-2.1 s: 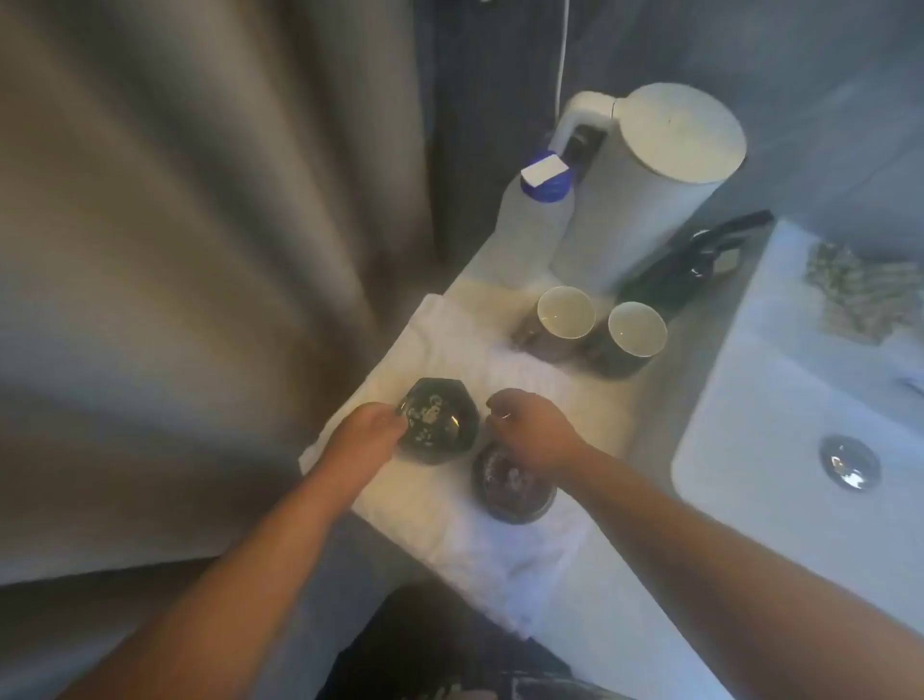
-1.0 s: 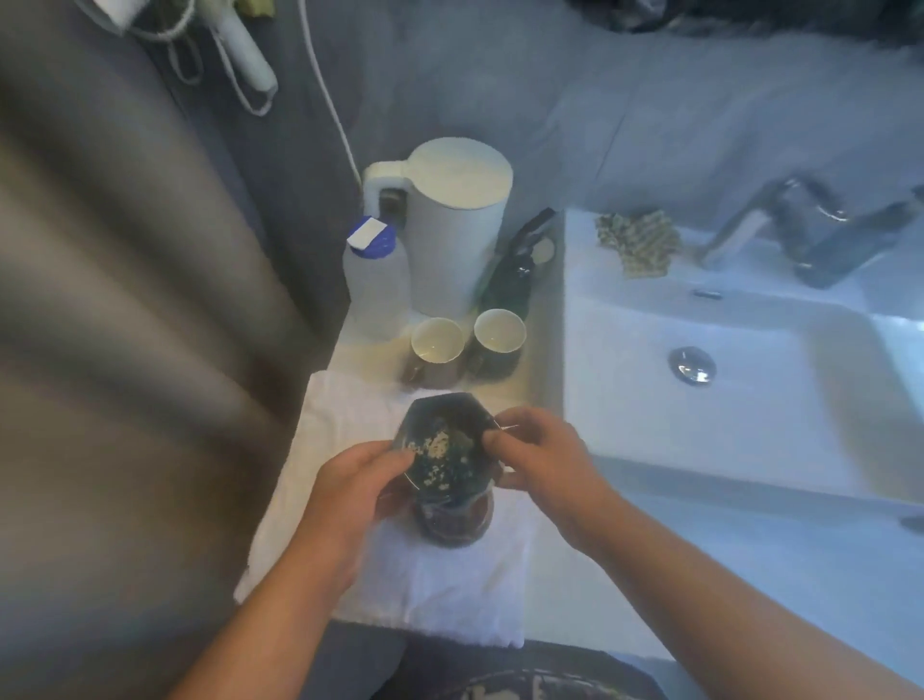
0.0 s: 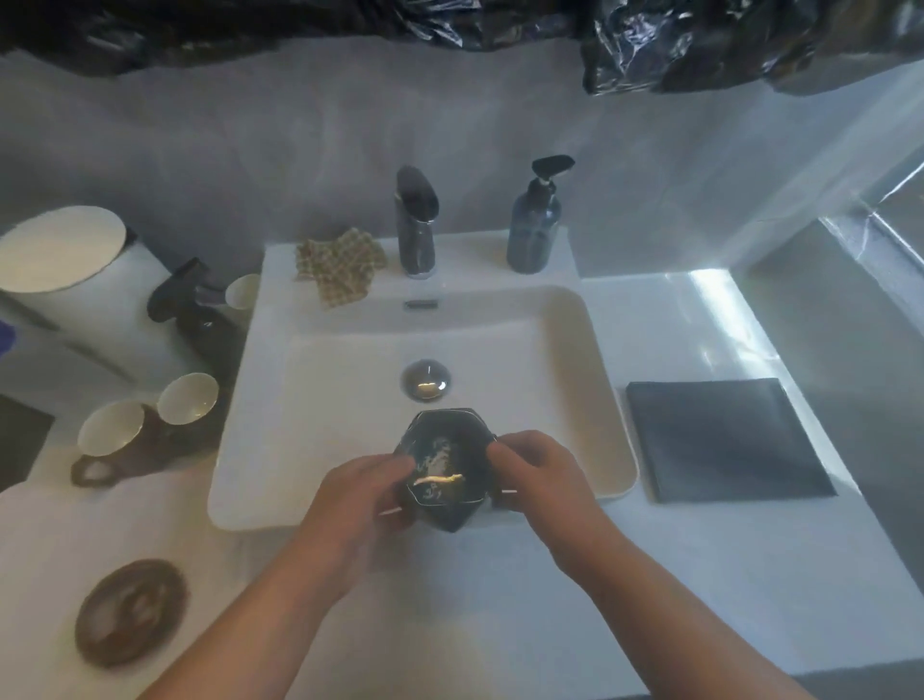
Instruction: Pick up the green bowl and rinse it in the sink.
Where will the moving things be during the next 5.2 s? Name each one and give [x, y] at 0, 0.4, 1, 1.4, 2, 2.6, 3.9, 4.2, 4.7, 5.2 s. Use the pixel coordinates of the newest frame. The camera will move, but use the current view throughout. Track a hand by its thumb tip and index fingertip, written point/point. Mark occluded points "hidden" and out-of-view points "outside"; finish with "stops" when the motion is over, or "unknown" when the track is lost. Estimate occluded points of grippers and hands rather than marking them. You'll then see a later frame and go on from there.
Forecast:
green hexagonal bowl: [448, 466] [415, 370] [420, 322] [424, 332] [425, 333] [429, 335] [421, 320] [418, 326] [427, 332] [425, 334]
left hand: [419, 465]/[424, 478] [384, 373]/[388, 373] [395, 330]/[400, 329] [396, 338]/[402, 338] [399, 343]/[409, 341] [401, 334]/[423, 337] [407, 304]/[430, 301] [389, 300]/[423, 319] [395, 316]/[415, 305] [400, 307]/[414, 293]
right hand: [491, 450]/[488, 456] [453, 239]/[454, 221] [423, 204]/[419, 203] [480, 215]/[467, 228] [464, 316]/[445, 321] [450, 297]/[454, 339] [435, 315]/[429, 305] [430, 294]/[417, 295] [447, 301]/[429, 308] [444, 313]/[422, 311]

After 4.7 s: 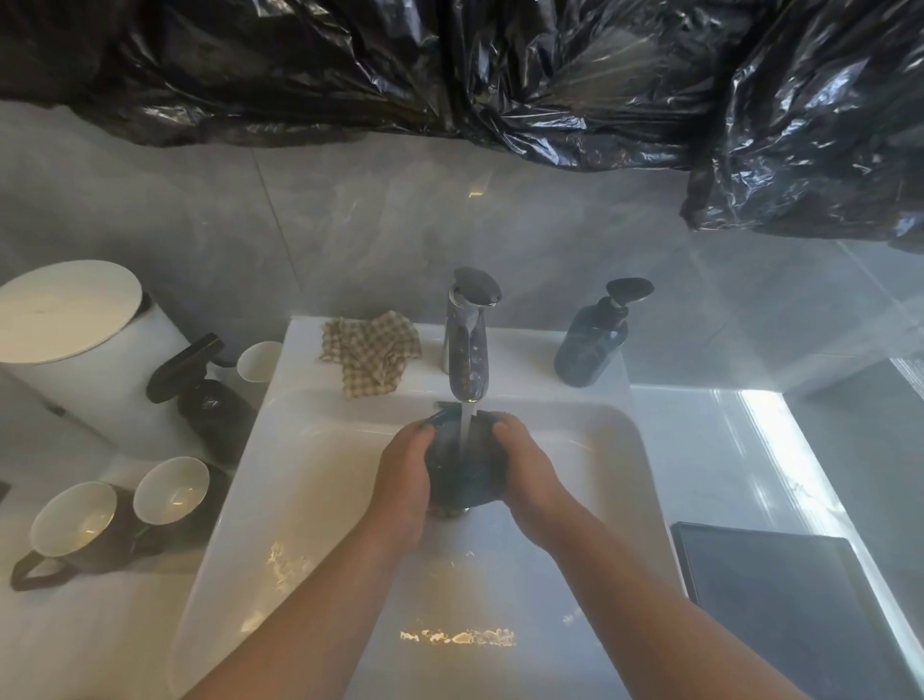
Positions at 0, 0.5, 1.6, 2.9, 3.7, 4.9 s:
left hand: [428, 430]/[455, 422] [438, 427]/[457, 412] [407, 431]/[445, 440] [431, 418]/[461, 425] [417, 425]/[454, 433] [431, 436]/[450, 441]
right hand: [493, 424]/[467, 421] [487, 435]/[459, 424] [483, 427]/[463, 426] [458, 461]/[451, 429] [487, 434]/[466, 410] [490, 445]/[473, 455]

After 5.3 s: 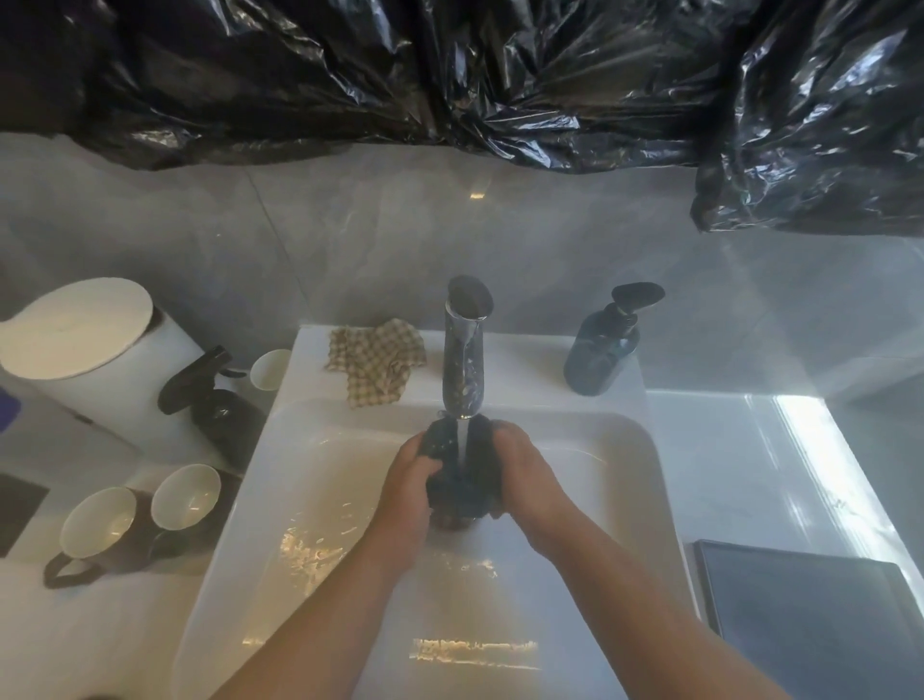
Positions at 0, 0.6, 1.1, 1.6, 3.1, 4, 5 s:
left hand: [443, 457]/[469, 431] [421, 495]/[440, 430] [440, 410]/[467, 437] [440, 418]/[465, 421] [437, 428]/[455, 422] [418, 426]/[443, 422] [430, 475]/[447, 430]
right hand: [495, 431]/[468, 439] [480, 429]/[458, 439] [476, 439]/[474, 434] [514, 428]/[479, 436] [483, 455]/[481, 430] [486, 459]/[463, 462] [497, 441]/[466, 465]

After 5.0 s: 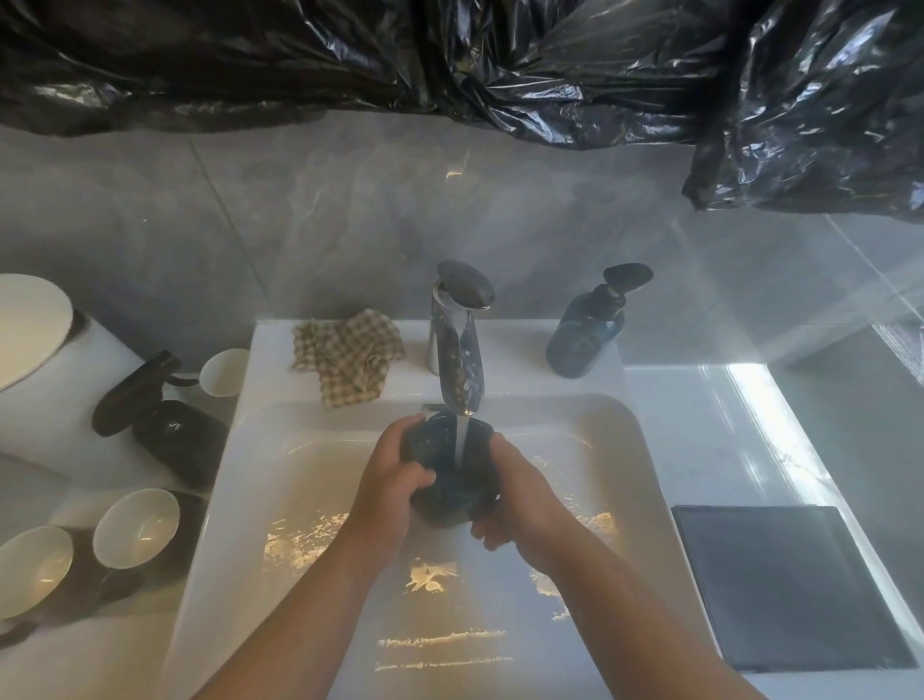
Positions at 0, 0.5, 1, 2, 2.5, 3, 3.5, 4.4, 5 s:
green hexagonal bowl: [452, 468] [450, 467] [448, 465] [458, 468] [455, 459] [439, 449] [467, 473] [460, 474] [456, 475]
left hand: [430, 476]/[442, 426] [448, 458]/[442, 429] [403, 436]/[442, 435] [418, 429]/[454, 427] [427, 432]/[438, 422] [402, 408]/[422, 414] [449, 447]/[461, 426] [421, 439]/[452, 436] [443, 461]/[429, 427]
right hand: [493, 433]/[459, 459] [486, 441]/[450, 438] [491, 424]/[456, 424] [477, 446]/[461, 436] [483, 419]/[455, 434] [470, 439]/[451, 422] [499, 459]/[479, 430] [490, 442]/[475, 431] [477, 446]/[462, 460]

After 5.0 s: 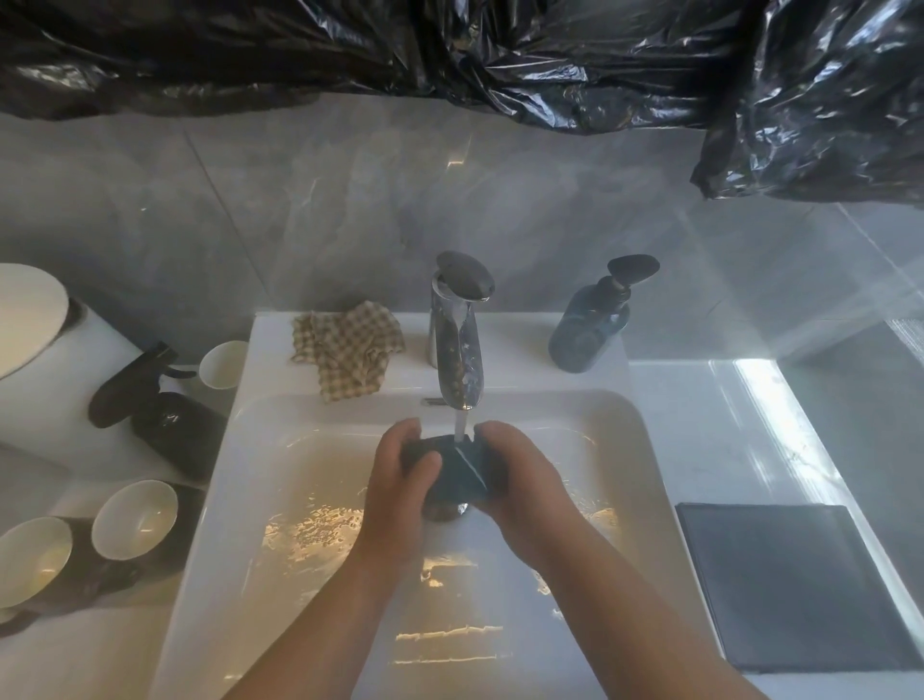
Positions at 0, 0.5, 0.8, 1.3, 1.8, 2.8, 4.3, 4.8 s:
chrome faucet lever: [465, 276] [465, 276] [465, 275] [461, 273] [462, 275] [466, 295] stops
left hand: [441, 456]/[428, 421] [417, 460]/[438, 438] [421, 457]/[436, 438] [423, 465]/[442, 443] [425, 469]/[448, 451] [423, 468]/[451, 446] [425, 538]/[392, 428] [418, 535]/[382, 434]
right hand: [476, 441]/[461, 455] [505, 429]/[496, 397] [486, 347]/[485, 265] [472, 365]/[469, 270] [474, 365]/[474, 271] [491, 456]/[463, 465] [498, 542]/[512, 387] [504, 557]/[514, 393]

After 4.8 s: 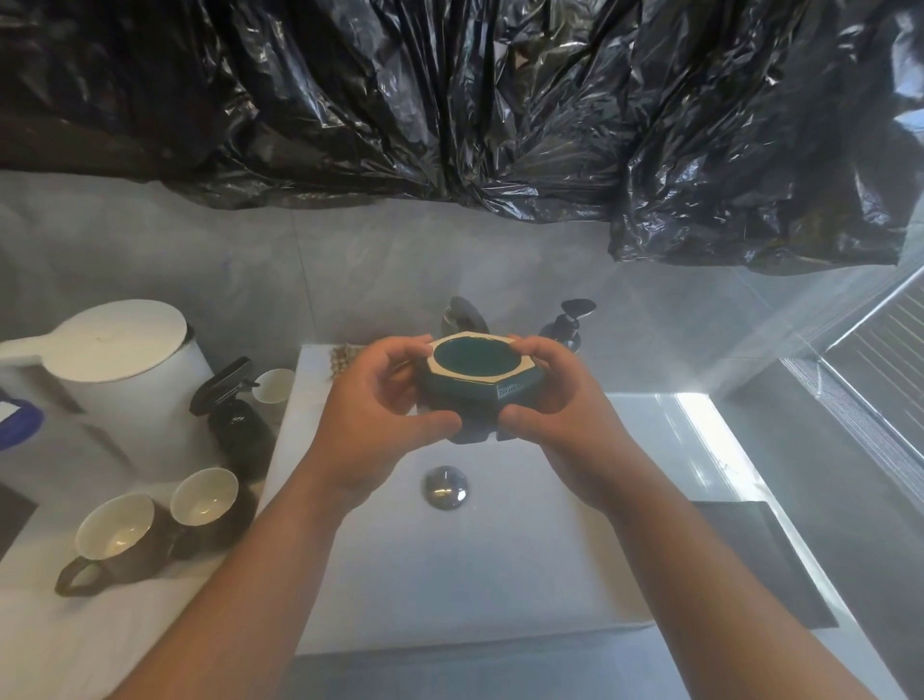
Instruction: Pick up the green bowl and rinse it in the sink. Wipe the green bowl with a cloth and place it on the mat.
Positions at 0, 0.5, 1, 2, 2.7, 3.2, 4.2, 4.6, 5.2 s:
green hexagonal bowl: [478, 382] [464, 382] [422, 460] [325, 438] [382, 462] [464, 496] [495, 541] [504, 551] [521, 549]
checkered cloth: [345, 358] [345, 358] [345, 358] [357, 366] [472, 456] [516, 502] [545, 544] [515, 609] [551, 619]
left hand: [450, 427]/[436, 358] [439, 425]/[423, 357] [371, 411]/[402, 424] [293, 409]/[315, 409] [338, 428]/[378, 426] [428, 463]/[468, 462] [489, 525]/[521, 533] [482, 544]/[544, 516] [532, 587]/[529, 491]
right hand: [498, 420]/[501, 350] [483, 413]/[485, 357] [454, 405]/[419, 437] [385, 380]/[384, 390] [488, 415]/[468, 424] [505, 477]/[504, 452] [534, 517]/[538, 502] [515, 562]/[508, 597] [535, 557]/[515, 567]

